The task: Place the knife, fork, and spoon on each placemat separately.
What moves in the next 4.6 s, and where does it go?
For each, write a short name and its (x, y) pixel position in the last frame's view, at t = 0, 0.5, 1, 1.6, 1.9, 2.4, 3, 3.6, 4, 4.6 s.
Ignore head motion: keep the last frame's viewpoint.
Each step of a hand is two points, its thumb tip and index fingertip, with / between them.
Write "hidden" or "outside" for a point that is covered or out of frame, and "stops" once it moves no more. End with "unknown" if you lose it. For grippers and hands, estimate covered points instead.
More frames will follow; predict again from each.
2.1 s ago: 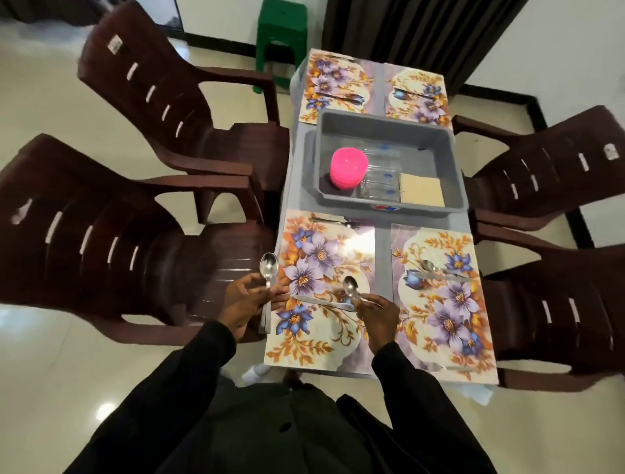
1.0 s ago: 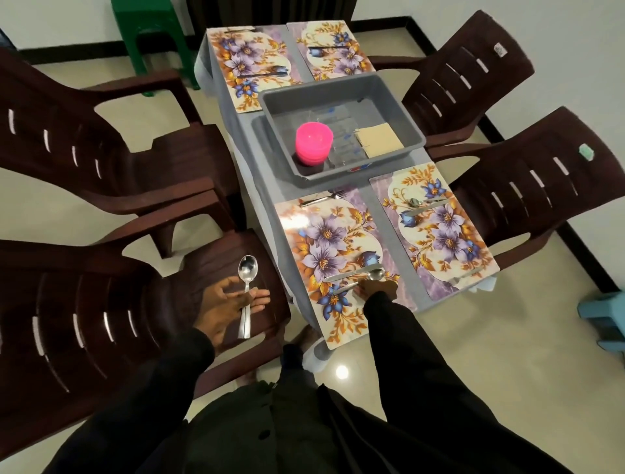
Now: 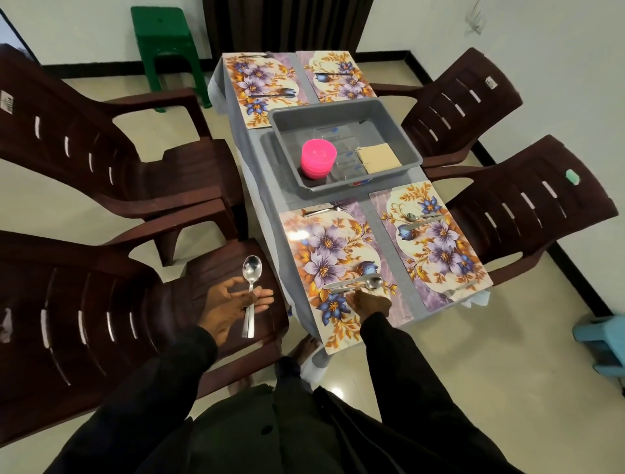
steel spoon: (250, 291) (257, 335) (182, 426) outside outside outside outside outside outside outside
steel spoon: (250, 295) (260, 330) (192, 408) outside outside outside outside outside outside outside
left hand: (260, 292)/(255, 283) (266, 319)/(268, 316) (194, 396)/(199, 385) outside outside outside outside outside outside outside
right hand: (356, 293)/(355, 287) (297, 306)/(294, 309) (198, 366)/(202, 376) outside outside outside outside outside outside outside

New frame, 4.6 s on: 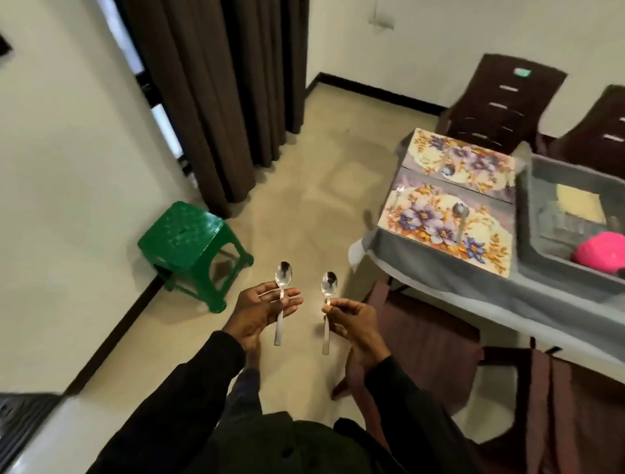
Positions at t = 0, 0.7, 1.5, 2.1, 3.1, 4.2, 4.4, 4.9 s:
steel spoon: (327, 307) (363, 227) (460, 221) (468, 229) stops
steel spoon: (281, 299) (321, 210) (406, 176) (409, 168) (390, 150) (416, 99) (442, 95) (478, 117)
left hand: (291, 299)/(287, 288) (325, 203)/(329, 202) (415, 168)/(415, 169) (418, 162)/(418, 162) (396, 138)/(397, 142) (403, 85)/(407, 90) (426, 82)/(429, 87) (462, 98)/(464, 102)
right hand: (324, 311)/(325, 307) (361, 223)/(360, 225) (455, 223)/(460, 219) (469, 231)/(467, 227) (437, 173)/(437, 172) (434, 85)/(427, 93) (447, 85)/(448, 87) (474, 107)/(473, 108)

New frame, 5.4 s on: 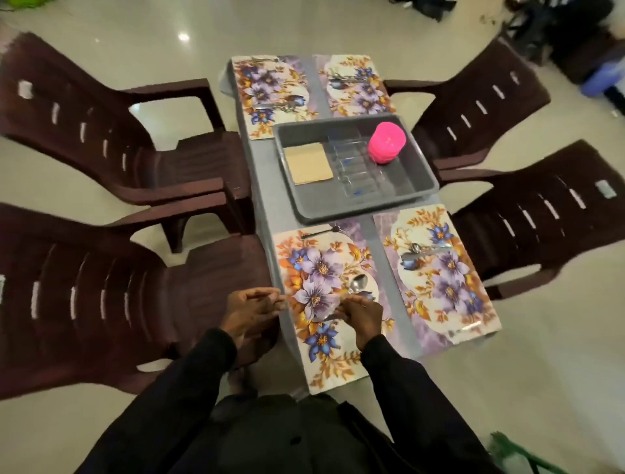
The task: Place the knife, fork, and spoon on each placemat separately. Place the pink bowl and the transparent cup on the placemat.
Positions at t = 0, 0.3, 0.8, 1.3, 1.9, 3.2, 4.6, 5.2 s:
steel spoon: (345, 296) (346, 331) hidden hidden (344, 322) stops
pink bowl: (388, 140) (388, 140) (388, 140) (388, 140) (388, 140) (394, 137) (447, 270) (426, 285)
pink bowl: hidden hidden hidden hidden hidden hidden (374, 281) (345, 288)
left hand: (278, 299)/(278, 295) (265, 298)/(267, 296) (258, 294)/(262, 292) (268, 292)/(272, 289) (307, 239)/(313, 241) (348, 209)/(354, 211) (396, 253)/(397, 262) (359, 267)/(369, 269)
right hand: (342, 306)/(340, 306) (339, 338)/(339, 338) unknown

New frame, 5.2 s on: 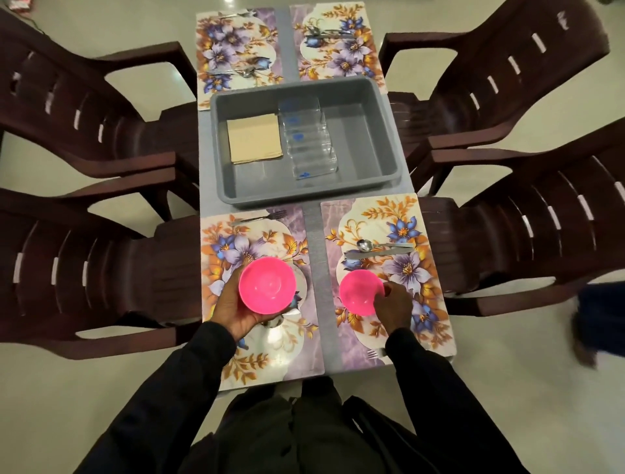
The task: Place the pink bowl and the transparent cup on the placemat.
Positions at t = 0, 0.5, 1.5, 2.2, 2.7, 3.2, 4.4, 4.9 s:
pink bowl: (267, 285) (248, 289) (273, 255) stops
pink bowl: hidden hidden (153, 309) (97, 322) outside outside outside outside
left hand: (250, 268)/(269, 270) (222, 274)/(243, 274) (125, 293)/(156, 294) (60, 308)/(96, 304) outside outside outside outside
right hand: (380, 295)/(374, 300) (293, 269)/(295, 278) (276, 264)/(273, 273) (261, 256)/(256, 254) outside outside outside outside

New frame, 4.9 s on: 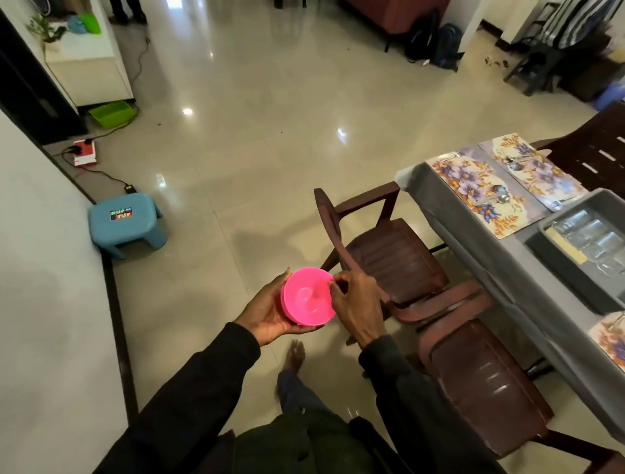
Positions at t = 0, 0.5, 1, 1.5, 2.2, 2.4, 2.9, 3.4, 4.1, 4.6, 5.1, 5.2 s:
pink bowl: (310, 296) (291, 193) (288, 142) (309, 105) (393, 96) (414, 99) (465, 109) (500, 111) (480, 169) stops
pink bowl: hidden hidden hidden hidden hidden hidden hidden (488, 113) (503, 122) (504, 123) (520, 123) (525, 124)
left hand: (294, 274)/(304, 281) (277, 168)/(288, 182) (279, 116)/(287, 132) (305, 80)/(311, 99) (396, 73)/(396, 91) (419, 77)/(418, 94) (476, 93)/(471, 108) (509, 99)/(502, 114) (518, 107)/(514, 119) (520, 107)/(515, 121) (540, 106)/(529, 123) (545, 109)/(534, 125)
right hand: (328, 280)/(330, 282) (307, 176)/(308, 184) (302, 126)/(302, 136) (322, 92)/(320, 100) (408, 88)/(405, 94) (429, 92)/(426, 97) (479, 106)/(472, 110) (510, 112)/(501, 111) (480, 171)/(475, 171) (523, 127)/(517, 128) (531, 122)/(531, 125) (534, 124)/(535, 127)

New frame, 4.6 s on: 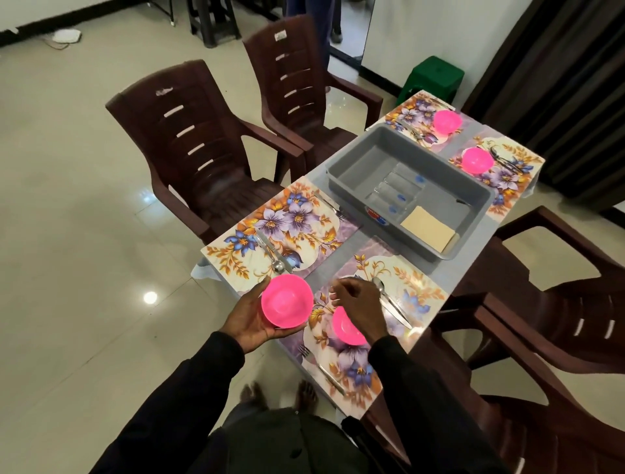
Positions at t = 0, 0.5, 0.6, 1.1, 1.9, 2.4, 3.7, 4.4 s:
pink bowl: (287, 301) (259, 266) (255, 257) (293, 227) (310, 230) stops
transparent cup: (385, 205) (385, 205) (385, 205) (385, 205) (385, 205) (385, 205) (350, 185) (350, 164)
left hand: (273, 284)/(288, 285) (244, 243)/(260, 253) (241, 232)/(257, 244) (234, 204)/(246, 221) (261, 198)/(270, 209) (303, 171)/(309, 176) (317, 154)/(323, 160) (332, 157)/(335, 141)
right hand: (336, 284)/(332, 292) (276, 257)/(276, 254) (274, 250)/(272, 246) (306, 240)/(302, 238) (324, 242)/(319, 242) (378, 209)/(373, 211) (350, 186)/(358, 179) (349, 166)/(362, 152)

